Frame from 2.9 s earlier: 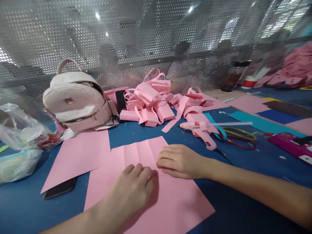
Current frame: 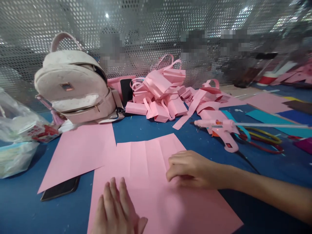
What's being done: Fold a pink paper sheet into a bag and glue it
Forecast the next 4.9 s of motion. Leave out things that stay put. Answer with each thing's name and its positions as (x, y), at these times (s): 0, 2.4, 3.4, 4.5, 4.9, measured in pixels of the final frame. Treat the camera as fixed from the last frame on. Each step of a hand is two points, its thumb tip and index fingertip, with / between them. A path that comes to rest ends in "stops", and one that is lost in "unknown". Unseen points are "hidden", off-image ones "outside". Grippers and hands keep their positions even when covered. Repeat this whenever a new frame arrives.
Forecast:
creased pink paper sheet: (144, 166) (144, 164) (148, 161) (152, 158) (154, 162)
right hand: (174, 187)/(172, 182) (167, 165)/(172, 168) (167, 162)/(172, 166) (190, 161)/(190, 166) (188, 192)/(177, 184)

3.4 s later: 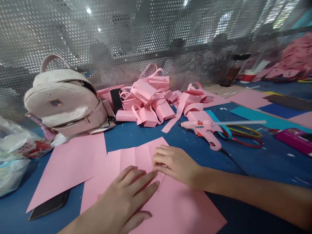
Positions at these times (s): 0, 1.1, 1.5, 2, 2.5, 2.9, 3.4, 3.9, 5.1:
creased pink paper sheet: (134, 167) (139, 164) (139, 167) (141, 166) (139, 164) (138, 164) (142, 168) (147, 162) (161, 217)
left hand: (153, 217)/(161, 183) (151, 209)/(161, 187) (147, 200)/(157, 177) (146, 198)/(153, 188) (150, 189)/(156, 179) (153, 186)/(158, 184) (159, 184)/(161, 191) (159, 193)/(166, 189) (124, 197)/(128, 228)
right hand: (152, 165)/(157, 170) (174, 163)/(175, 167) (169, 194)/(162, 187) (165, 202)/(159, 194) (169, 171)/(170, 176) (163, 188)/(161, 181) (164, 184)/(168, 188) (170, 188)/(169, 188) (146, 172)/(153, 165)

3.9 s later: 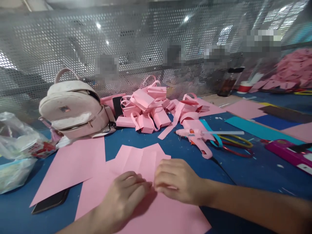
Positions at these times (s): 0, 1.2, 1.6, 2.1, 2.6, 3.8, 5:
creased pink paper sheet: (139, 164) (147, 214) (152, 216) (149, 198) (148, 189) (155, 198) (158, 202)
left hand: (148, 192)/(154, 189) (117, 195)/(117, 223) (128, 200)/(144, 196) (129, 195)/(142, 185) (128, 189)/(140, 183) (142, 198)/(150, 180) (144, 207)/(151, 183)
right hand: (156, 187)/(157, 188) (136, 172)/(145, 167) (146, 175)/(158, 171) (143, 172)/(143, 175) (146, 170)/(142, 175) (164, 184)/(156, 184) (178, 177)/(164, 174)

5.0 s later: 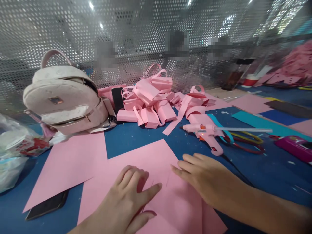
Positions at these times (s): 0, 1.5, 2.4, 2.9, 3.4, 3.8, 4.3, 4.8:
creased pink paper sheet: (172, 207) (154, 190) (149, 189) (137, 214) (141, 232) outside outside outside
left hand: (157, 213)/(163, 185) (132, 200)/(129, 187) (128, 189)/(123, 189) (127, 196)/(120, 197) (129, 197)/(113, 212) (146, 223)/(119, 233) (145, 213)/(120, 225) (134, 200)/(114, 223)
right hand: (190, 177)/(175, 174) (159, 168)/(160, 158) (154, 163)/(158, 162) (152, 174)/(151, 167) (152, 188)/(174, 183) (146, 213)/(166, 207) (144, 217)/(161, 218) (150, 195)/(168, 193)

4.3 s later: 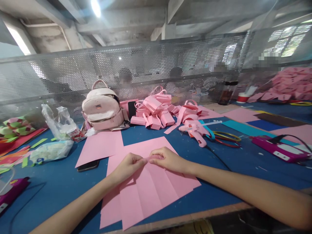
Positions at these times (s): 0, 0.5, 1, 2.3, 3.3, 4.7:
creased pink paper sheet: (149, 187) (152, 176) (155, 171) (151, 163) (152, 166) (140, 159)
left hand: (149, 158)/(135, 167) (144, 152)/(132, 166) (144, 153)/(130, 162) (138, 152)/(137, 158) (139, 153)/(137, 159) (118, 147)/(111, 161)
right hand: (148, 160)/(158, 165) (152, 152)/(163, 156) (153, 148)/(160, 154) (157, 143)/(154, 139) (139, 146)/(140, 148) (150, 139)/(154, 143)

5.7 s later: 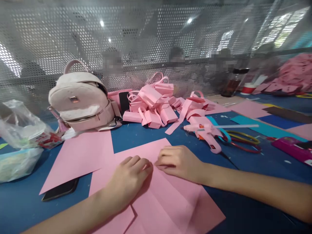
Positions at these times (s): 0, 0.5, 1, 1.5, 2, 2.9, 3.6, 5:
creased pink paper sheet: (161, 201) (159, 184) (158, 178) (167, 182) (167, 194) (153, 207) (157, 201) (157, 190)
left hand: (147, 170)/(153, 170) (149, 173)/(156, 166) (148, 167)/(159, 163) (151, 173)/(160, 167) (152, 174)/(163, 169) (147, 165)/(141, 175) (140, 156)/(139, 160) (142, 164)/(122, 176)
right hand: (159, 165)/(157, 168) (160, 175)/(155, 165) (158, 165)/(157, 167) (188, 176)/(181, 178) (167, 167)/(169, 171) (165, 161)/(170, 167) (156, 155)/(166, 161) (141, 155)/(145, 157)

